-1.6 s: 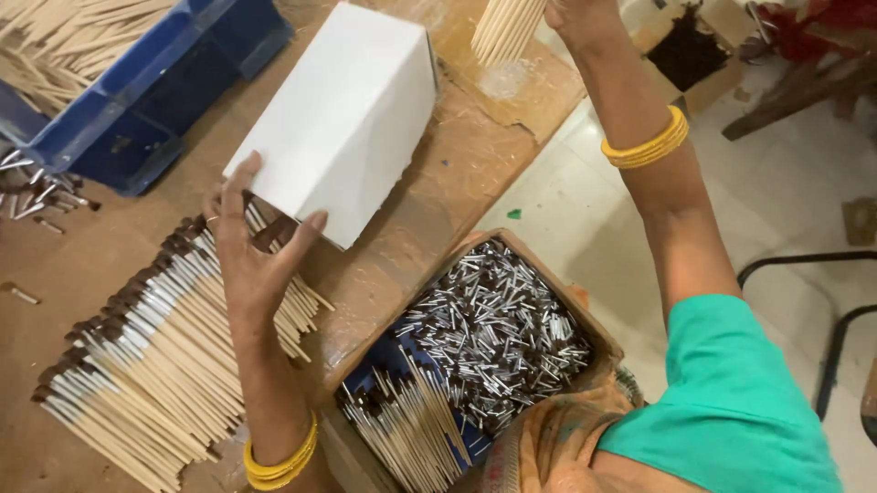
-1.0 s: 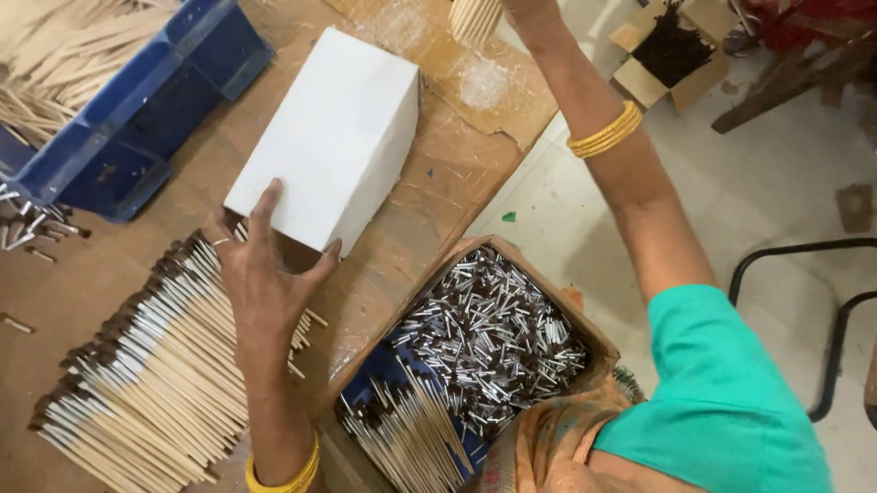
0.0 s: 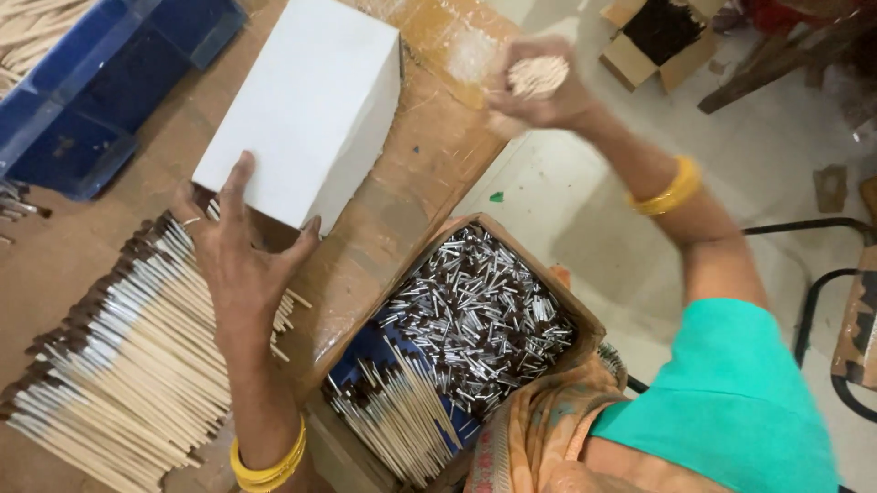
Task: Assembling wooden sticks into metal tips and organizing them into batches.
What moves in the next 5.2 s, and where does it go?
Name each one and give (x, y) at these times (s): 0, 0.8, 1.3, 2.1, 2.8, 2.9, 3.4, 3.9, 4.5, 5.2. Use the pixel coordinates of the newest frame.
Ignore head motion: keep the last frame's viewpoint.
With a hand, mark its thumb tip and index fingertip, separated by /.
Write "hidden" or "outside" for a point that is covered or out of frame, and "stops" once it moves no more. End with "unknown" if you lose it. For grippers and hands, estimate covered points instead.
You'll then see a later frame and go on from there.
bundle of wooden sticks: (532, 82) (425, 344) (394, 418) (389, 413) (409, 425) (435, 416) (394, 442) (380, 441) (385, 425) (361, 440)
left hand: (321, 233)/(239, 157) (422, 370)/(445, 374) (407, 410)/(393, 394) (420, 410)/(420, 400) (424, 410)/(413, 400) (433, 409)/(417, 401) (419, 431)/(404, 424) (407, 429)/(394, 417) (418, 413)/(413, 399) (387, 434)/(372, 428)
right hand: (489, 100)/(499, 94) (456, 422)/(450, 406) (383, 327)/(363, 322) (398, 333)/(398, 332) (401, 355)/(406, 352) (403, 356)/(409, 355) (397, 332)/(373, 327) (395, 366)/(396, 361) (391, 366)/(392, 364) (362, 329)/(359, 327)

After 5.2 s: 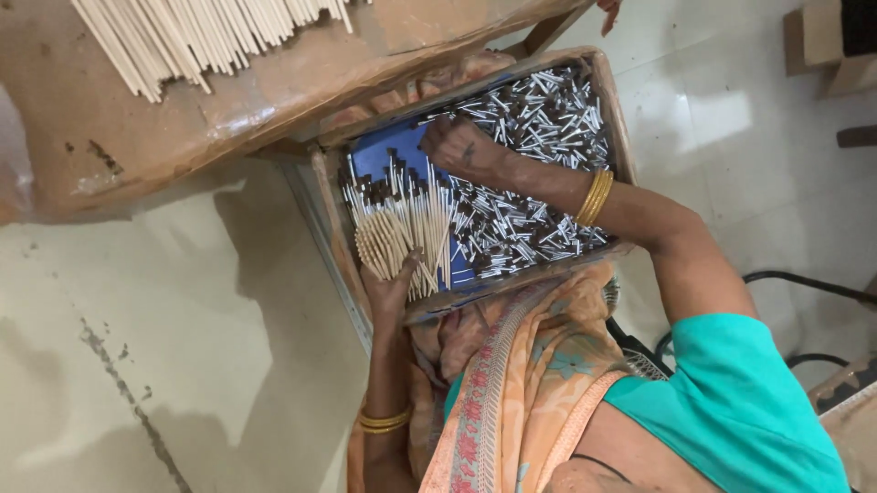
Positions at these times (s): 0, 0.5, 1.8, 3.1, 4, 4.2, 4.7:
bundle of wooden sticks: (384, 246) (394, 241) (404, 240) (397, 248) (442, 258) (411, 262) (402, 242)
left hand: (411, 256)/(397, 243) (430, 246)/(424, 234) (443, 248)/(433, 233) (435, 249)/(432, 241) (449, 253)/(438, 239) (441, 272)/(426, 268) (442, 245)/(436, 235)
right hand: (448, 144)/(448, 139) (453, 173)/(448, 165) (464, 166)/(458, 165) (459, 156)/(458, 152) (462, 178)/(450, 168) (463, 162)/(449, 151) (463, 166)/(458, 168)

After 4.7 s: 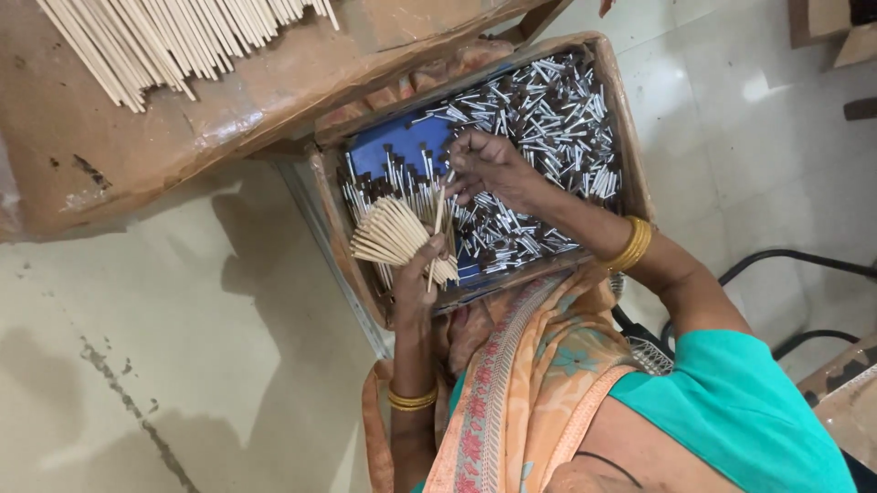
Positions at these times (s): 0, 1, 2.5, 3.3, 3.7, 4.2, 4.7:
bundle of wooden sticks: (397, 237) (391, 237) (401, 233) (396, 250) (397, 236) (432, 257) (392, 241)
left hand: (438, 240)/(432, 229) (429, 243)/(419, 230) (439, 236)/(439, 229) (426, 259)/(412, 253) (435, 240)/(431, 231) (442, 257)/(433, 248) (430, 245)/(420, 231)
right hand: (457, 158)/(452, 160) (436, 150)/(433, 146) (457, 157)/(454, 159) (440, 134)/(436, 119) (451, 159)/(450, 164) (451, 167)/(454, 156) (447, 158)/(445, 157)

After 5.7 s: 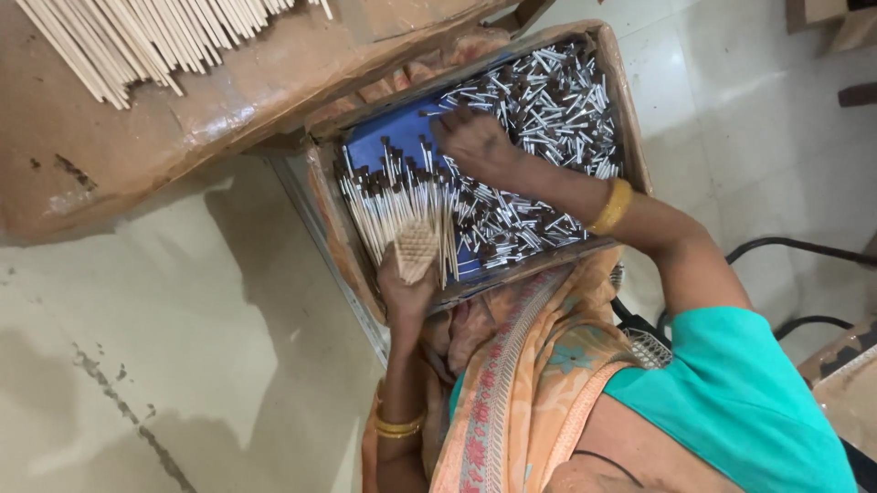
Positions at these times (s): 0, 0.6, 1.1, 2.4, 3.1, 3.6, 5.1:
bundle of wooden sticks: (415, 249) (388, 231) (402, 224) (388, 238) (396, 260) (399, 229) (394, 234)
left hand: (436, 256)/(422, 242) (428, 237)/(418, 224) (441, 229)/(440, 219) (430, 240)/(424, 230) (427, 260)/(409, 258) (437, 234)/(421, 214) (434, 241)/(431, 228)
right hand: (434, 155)/(442, 140) (460, 111)/(452, 106) (460, 147)/(459, 150) (444, 160)/(443, 163) (443, 124)/(442, 114) (450, 153)/(445, 156) (443, 173)/(442, 178)

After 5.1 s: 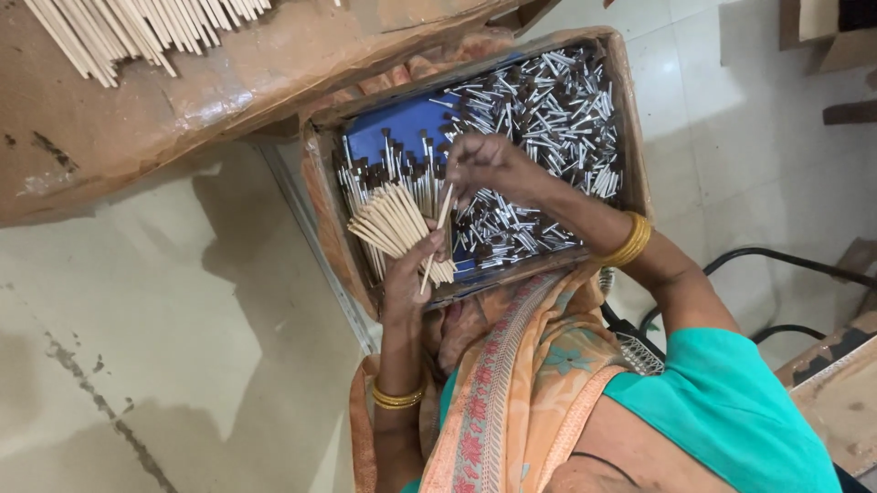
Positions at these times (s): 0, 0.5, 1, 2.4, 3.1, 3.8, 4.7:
bundle of wooden sticks: (396, 227) (391, 246) (384, 226) (389, 243) (384, 237) (385, 232) (392, 249)
left hand: (437, 236)/(434, 223) (423, 251)/(412, 244) (424, 234)/(421, 222) (425, 252)/(413, 237) (414, 248)/(407, 236) (423, 238)/(422, 227) (417, 255)/(409, 247)
right hand: (451, 167)/(450, 172) (427, 120)/(422, 105) (446, 148)/(443, 156) (598, 484)/outside (466, 147)/(452, 129) (451, 160)/(444, 156) (449, 144)/(441, 126)

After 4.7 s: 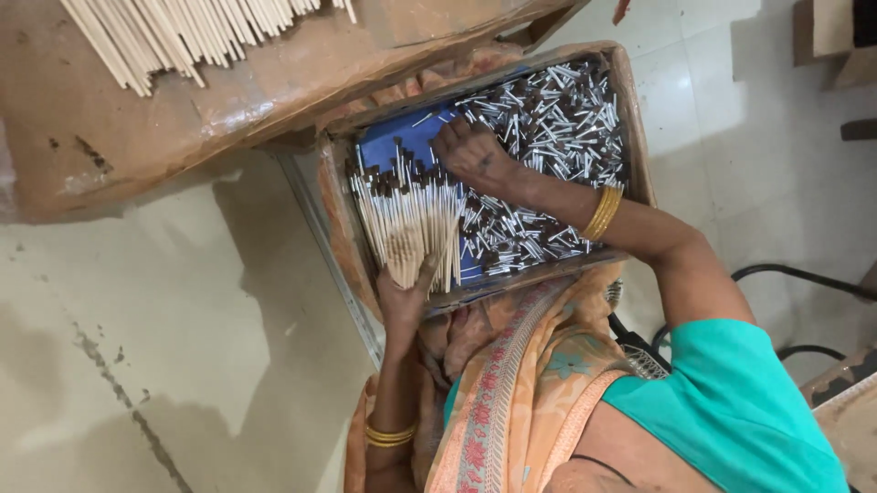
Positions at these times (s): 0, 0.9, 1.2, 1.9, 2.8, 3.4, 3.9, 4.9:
bundle of wooden sticks: (404, 253) (401, 230) (403, 230) (390, 249) (399, 253) (394, 231) (412, 249) (402, 246)
left hand: (428, 259)/(421, 252) (437, 240)/(435, 230) (443, 242)/(440, 233) (426, 249)/(417, 240) (419, 256)/(412, 248) (431, 234)/(430, 226) (430, 253)/(420, 243) (440, 247)/(426, 240)
right hand: (460, 152)/(452, 136) (465, 167)/(459, 166) (466, 174)/(464, 176) (440, 141)/(435, 133) (438, 134)/(415, 113) (450, 164)/(446, 168) (449, 153)/(423, 140) (456, 182)/(454, 186)

